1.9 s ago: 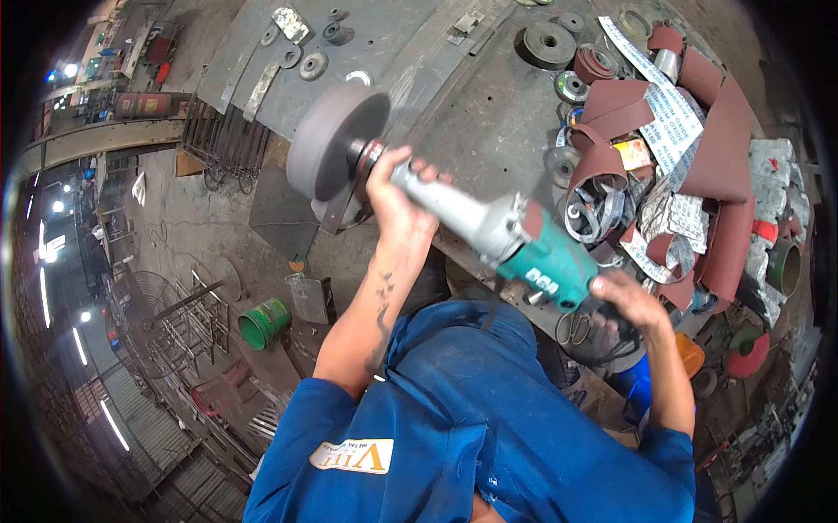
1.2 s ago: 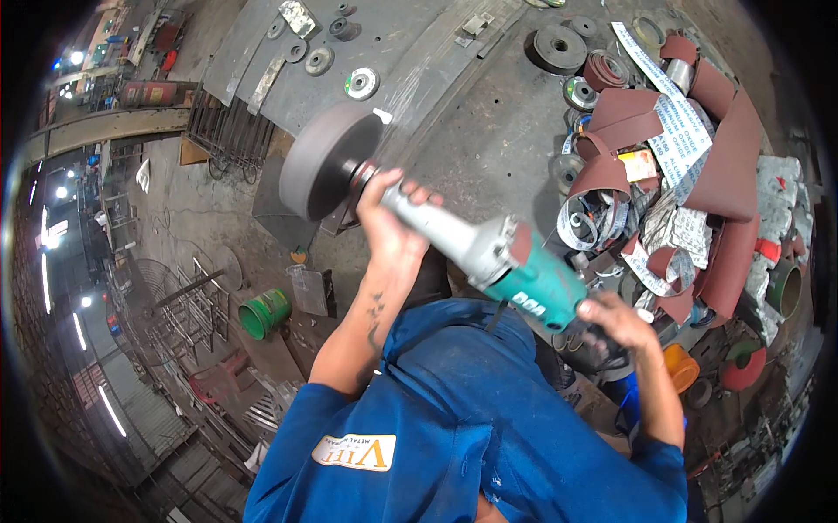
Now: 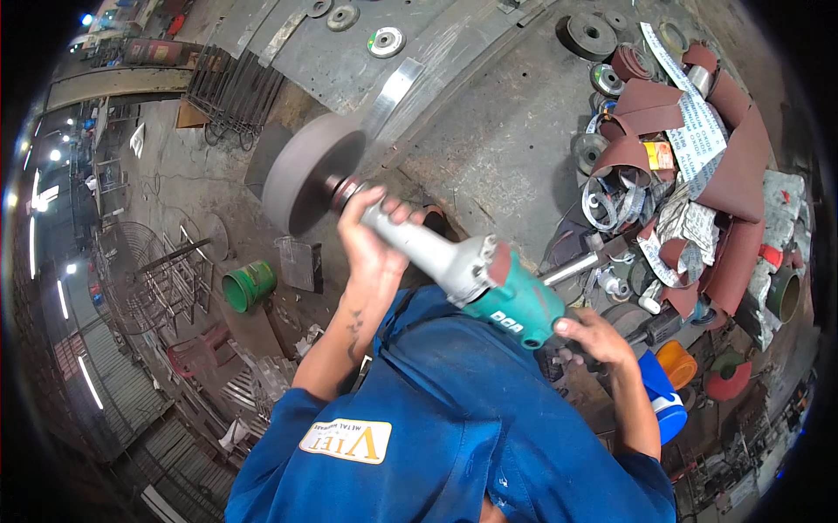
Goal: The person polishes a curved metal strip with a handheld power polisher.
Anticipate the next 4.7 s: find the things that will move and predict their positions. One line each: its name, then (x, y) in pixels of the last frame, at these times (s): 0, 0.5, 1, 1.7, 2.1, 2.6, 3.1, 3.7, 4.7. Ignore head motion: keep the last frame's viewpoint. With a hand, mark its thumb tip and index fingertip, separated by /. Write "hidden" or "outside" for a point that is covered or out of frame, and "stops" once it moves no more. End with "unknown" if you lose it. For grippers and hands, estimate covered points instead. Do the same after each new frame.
green and grey power polisher: (443, 258) (497, 196) (450, 254) (432, 269) (387, 309) (344, 272) (400, 267) (437, 283) (469, 261)
long curved shiny metal strip: (392, 97) (392, 97) (392, 97) (392, 97) (392, 97) (392, 97) (392, 97) (392, 97) (319, 118)
left hand: (377, 188)/(378, 194) (442, 102)/(440, 108) (384, 179)/(385, 187) (374, 198)/(379, 199) (326, 272)/(332, 275) (346, 230)/(360, 235) (319, 196)/(327, 190) (323, 177)/(331, 186) (385, 167)/(394, 164)
right hand: (557, 321)/(556, 337) (616, 276)/(600, 292) (567, 319)/(564, 332) (556, 332)/(556, 343) (511, 325)/(526, 319) (392, 350)/(412, 336) (404, 317)/(404, 320) (439, 305)/(440, 305) (471, 283)/(473, 283)

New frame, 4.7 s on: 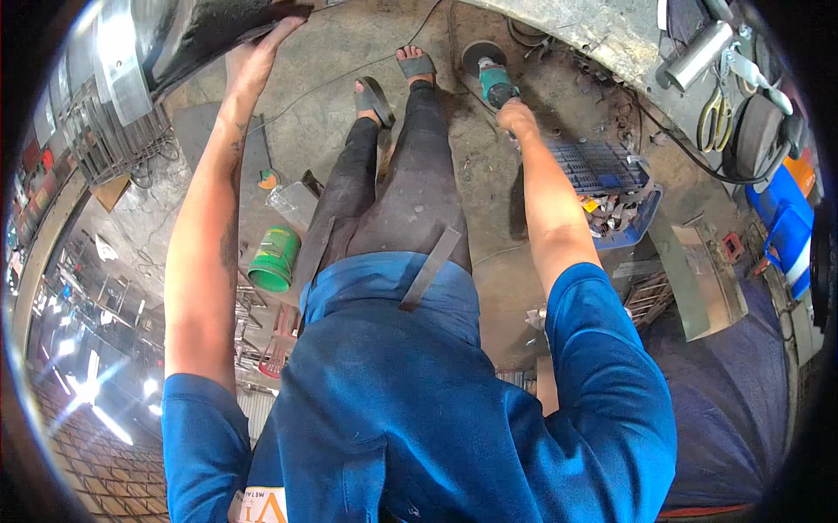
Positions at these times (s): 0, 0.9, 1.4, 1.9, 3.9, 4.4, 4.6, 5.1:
green and grey power polisher: (494, 81) (492, 71) (479, 86) (472, 87) hidden hidden hidden hidden
long curved shiny metal strip: (124, 68) (162, 231) (144, 327) (143, 429) hidden hidden hidden hidden
left hand: (284, 28)/(295, 15) (183, 205)/(190, 224) (140, 325)/(169, 326) (124, 477)/(126, 436) unknown
right hand: (509, 107)/(509, 106) (497, 98)/(499, 91) (508, 99)/(513, 98) (501, 97)/(506, 94) unknown

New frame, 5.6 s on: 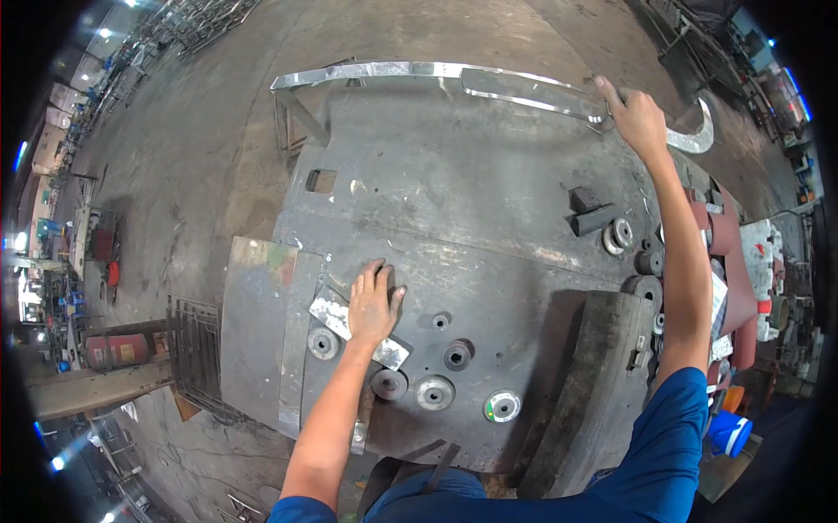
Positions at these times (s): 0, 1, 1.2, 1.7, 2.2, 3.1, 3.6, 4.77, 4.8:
long curved shiny metal strip: (524, 89) (520, 134) (501, 140) (516, 146) (511, 131) (514, 129) (515, 129) (506, 183) (505, 182)
right hand: (597, 82)/(617, 108) (556, 150)/(569, 162) (535, 160)/(551, 155) (550, 167)/(557, 160) (551, 159)/(559, 155) (555, 155)/(558, 144) (556, 157)/(559, 149) (554, 200)/(551, 190) (554, 200)/(551, 190)

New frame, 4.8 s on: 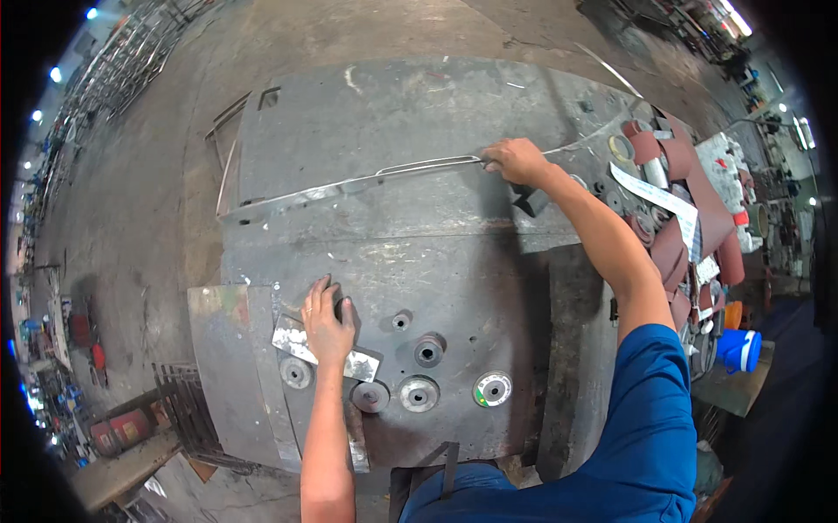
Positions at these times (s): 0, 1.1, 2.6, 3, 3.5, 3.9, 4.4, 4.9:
long curved shiny metal strip: (435, 163) (440, 145) hidden hidden hidden hidden hidden hidden
left hand: (346, 303)/(336, 287) (345, 302)/(338, 288) outside/(446, 520) (477, 511)/(483, 506) (470, 506)/(479, 499) outside (507, 489)/(509, 481) (512, 497)/(513, 491)
right hand: (489, 168)/(484, 158) (495, 159)/(491, 148) (326, 522)/outside outside outside outside outside outside

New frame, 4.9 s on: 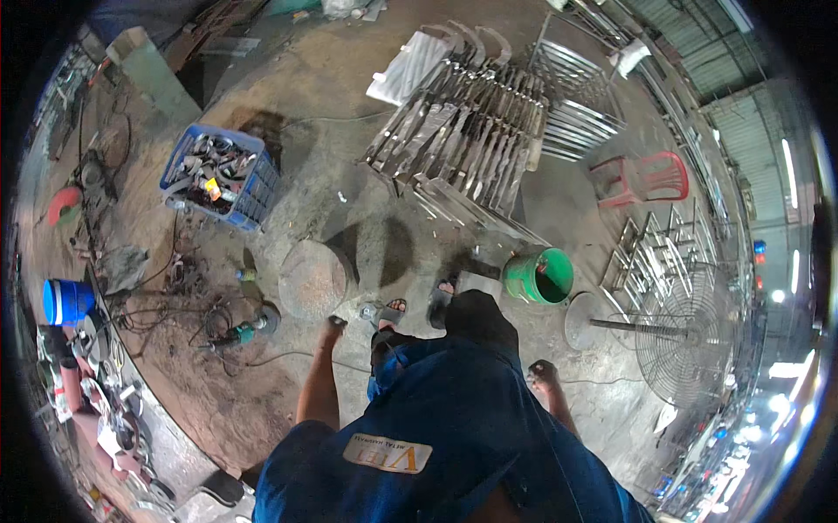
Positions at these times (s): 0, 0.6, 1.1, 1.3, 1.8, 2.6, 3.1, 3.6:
stack of curved metal frames with white wrap: (461, 131) (461, 131) (461, 131) (461, 131) (464, 144) (470, 126) (479, 131) (472, 140)
left hand: (348, 319)/(343, 319) (336, 321)/(333, 325) (349, 133)/(346, 132) (371, 93)/(365, 91) (370, 112)/(366, 119) (372, 88)/(368, 92) (387, 121)/(390, 124) (408, 140)/(404, 143)
right hand: (528, 368)/(528, 369) (526, 351)/(524, 352) (556, 209)/(547, 214) (551, 176)/(547, 184) (543, 162)/(542, 182) (545, 150)/(540, 169) (559, 142)/(555, 145) (551, 120)/(553, 123)

